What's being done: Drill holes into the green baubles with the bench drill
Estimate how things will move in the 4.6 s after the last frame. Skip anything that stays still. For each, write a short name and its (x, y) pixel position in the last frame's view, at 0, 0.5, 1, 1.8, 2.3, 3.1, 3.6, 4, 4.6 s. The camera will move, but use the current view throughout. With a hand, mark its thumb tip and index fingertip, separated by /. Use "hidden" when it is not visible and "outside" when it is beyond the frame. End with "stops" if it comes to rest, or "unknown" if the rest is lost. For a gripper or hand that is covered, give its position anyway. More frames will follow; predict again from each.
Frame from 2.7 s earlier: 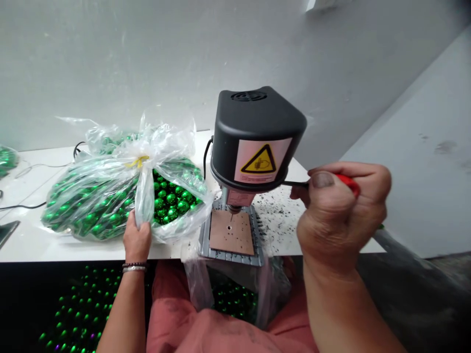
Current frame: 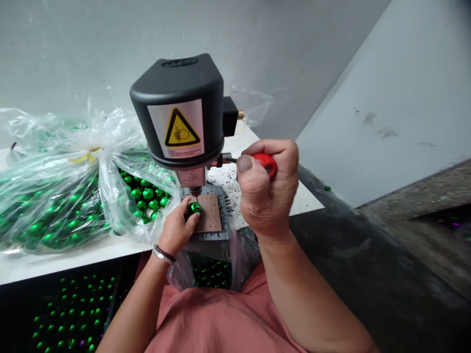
drill feed lever with red knob: (263, 165) (263, 165) (258, 187) (245, 212) (261, 147) (259, 154) (263, 155) (266, 150) (253, 89)
shiny green bauble: (194, 209) (199, 208) (199, 208) (199, 208) (201, 242) hidden hidden hidden hidden
shiny green bauble: hidden hidden hidden hidden hidden (189, 251) (187, 224) (192, 212) (195, 209)
left hand: (196, 213)/(192, 198) (202, 213)/(199, 200) (202, 214)/(199, 200) (201, 216)/(200, 203) (204, 253)/(204, 239) (200, 258)/(187, 228) (190, 228)/(189, 214) (195, 217)/(191, 208) (196, 214)/(193, 200)
right hand: (243, 159)/(247, 159) (243, 161)/(246, 160) (236, 178)/(246, 185) (235, 200)/(237, 203) (242, 128)/(248, 150) (246, 139)/(247, 155) (244, 140)/(248, 157) (248, 130)/(247, 151) (230, 75)/(241, 101)

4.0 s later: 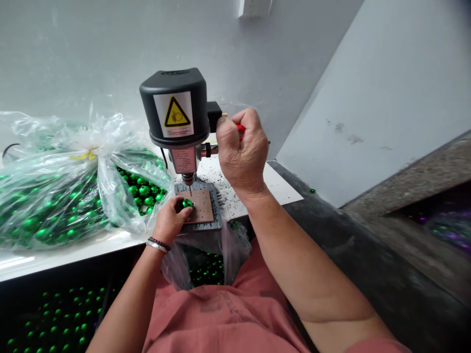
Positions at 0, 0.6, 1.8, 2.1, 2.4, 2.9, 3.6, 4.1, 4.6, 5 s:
drill feed lever with red knob: (240, 131) (232, 94) (236, 169) (236, 174) (235, 179) (237, 133) (237, 123) (238, 125) (238, 129) (238, 131)
shiny green bauble: (187, 204) (189, 201) (194, 202) (193, 202) (193, 202) (192, 202) (191, 235) hidden hidden hidden
shiny green bauble: hidden hidden hidden hidden hidden hidden hidden hidden (147, 191) (170, 196)
left hand: (190, 208)/(186, 201) (190, 206)/(188, 195) (197, 206)/(195, 194) (197, 206)/(195, 195) (196, 206)/(195, 196) (195, 208)/(194, 197) (195, 243)/(193, 219) (157, 192)/(154, 184) (154, 187)/(146, 180) (175, 198)/(175, 188)
right hand: (226, 116)/(228, 134) (215, 84)/(224, 102) (223, 157)/(227, 164) (221, 167)/(225, 169) (221, 173)/(225, 173) (220, 131)/(227, 141) (218, 110)/(225, 128) (218, 113)/(226, 128) (219, 118)/(227, 131) (219, 120)/(227, 131)

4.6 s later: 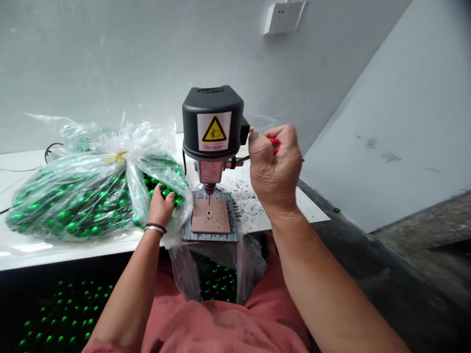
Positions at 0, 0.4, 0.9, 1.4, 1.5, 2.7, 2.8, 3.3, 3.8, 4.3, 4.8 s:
drill feed lever with red knob: (274, 144) (274, 146) (274, 149) (275, 150) (276, 150) (264, 192) (263, 194) (274, 136) (276, 136) (275, 137) (271, 115)
shiny green bauble: (167, 194) (192, 203) (202, 210) (207, 209) (209, 208) (210, 209) (210, 209) (208, 211) hidden hidden hidden
shiny green bauble: hidden (188, 221) (195, 224) hidden hidden hidden hidden hidden (192, 216) (201, 208) (208, 209)
left hand: (174, 191)/(167, 183) (197, 205)/(196, 194) (206, 209)/(206, 204) (210, 210)/(211, 204) (212, 212)/(211, 204) (213, 214)/(212, 204) (213, 214)/(213, 204) (212, 217)/(210, 209) (182, 194)/(197, 203) (206, 211)/(203, 202) (212, 214)/(210, 201)
right hand: (255, 133)/(261, 145) (255, 135)/(261, 145) (255, 137)/(262, 147) (258, 137)/(262, 149) (260, 137)/(262, 149) (249, 184)/(253, 185) (247, 188)/(252, 187) (257, 129)/(262, 143) (259, 124)/(261, 141) (257, 123)/(264, 141) (250, 107)/(265, 124)

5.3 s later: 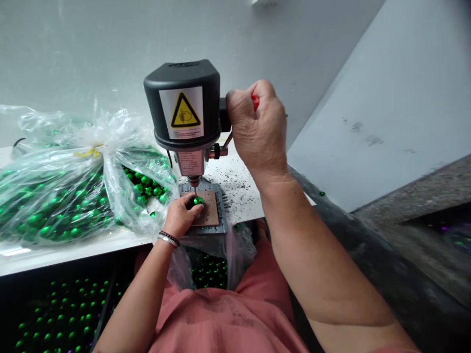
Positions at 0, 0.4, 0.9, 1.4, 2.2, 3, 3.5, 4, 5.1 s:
drill feed lever with red knob: (255, 102) (253, 159) (248, 180) (241, 196) (255, 132) (255, 141) (254, 141) (254, 143) (255, 113)
shiny green bauble: (198, 202) (198, 202) (198, 203) (198, 204) (197, 230) hidden hidden hidden hidden
shiny green bauble: hidden hidden hidden hidden hidden hidden hidden (163, 190) (188, 206)
left hand: (201, 205)/(197, 195) (201, 206)/(199, 196) (201, 206)/(199, 196) (201, 207)/(199, 196) (199, 240)/(195, 224) (161, 194)/(160, 186) (168, 194)/(163, 189) (163, 180)/(163, 180) (191, 210)/(188, 200)
right hand: (233, 89)/(247, 112) (236, 147)/(243, 157) (232, 173)/(236, 175) (229, 188)/(232, 186) (236, 119)/(242, 136) (235, 129)/(240, 140) (235, 129)/(240, 141) (236, 128)/(240, 141) (236, 96)/(245, 120)

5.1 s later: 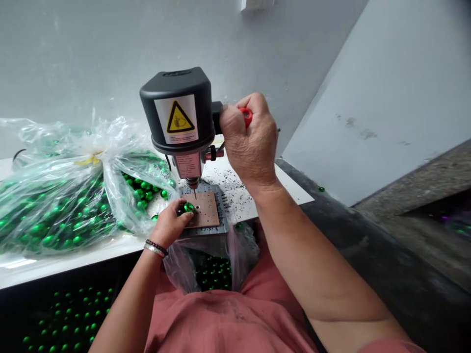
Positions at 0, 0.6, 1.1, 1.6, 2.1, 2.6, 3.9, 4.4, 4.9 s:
drill feed lever with red knob: (245, 117) (245, 115) (238, 94) (239, 95) (239, 94) (240, 97) (241, 191) (247, 127) (246, 130)
shiny green bauble: (188, 209) (196, 206) (191, 202) (195, 203) (197, 203) (198, 204) (198, 205) (193, 212) (198, 235)
left hand: (191, 212)/(188, 203) (198, 212)/(198, 201) (197, 206)/(194, 200) (200, 207)/(196, 198) (200, 210)/(200, 198) (202, 209)/(199, 200) (201, 211)/(200, 201) (196, 218)/(195, 205) (202, 245)/(203, 222)
right hand: (226, 102)/(237, 123) (227, 99)/(239, 122) (221, 84)/(235, 104) (221, 85)/(236, 104) (221, 82)/(237, 104) (220, 86)/(236, 106) (227, 187)/(229, 185) (229, 116)/(235, 132) (230, 122)/(234, 137)

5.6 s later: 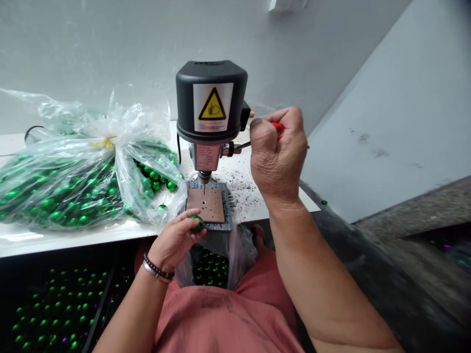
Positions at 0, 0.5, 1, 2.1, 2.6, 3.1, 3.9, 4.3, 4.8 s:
drill feed lever with red knob: (277, 129) (276, 132) (278, 133) (271, 89) (280, 107) (269, 172) (278, 114) (280, 113) (278, 117)
shiny green bauble: (197, 225) (198, 213) (198, 200) (204, 198) (206, 198) (206, 199) (204, 211) hidden hidden
left hand: (198, 215)/(201, 211) (208, 218)/(197, 207) (202, 204)/(198, 197) (208, 202)/(205, 192) (211, 203)/(209, 193) (210, 203)/(209, 191) (210, 219)/(208, 204) (167, 200)/(172, 195) (173, 203)/(172, 197)
right hand: (261, 116)/(264, 133) (259, 121)/(264, 132) (260, 121)/(265, 134) (251, 76)/(266, 97) (261, 93)/(273, 113) (254, 166)/(256, 170) (261, 101)/(264, 119) (259, 104)/(262, 121) (257, 107)/(262, 120)

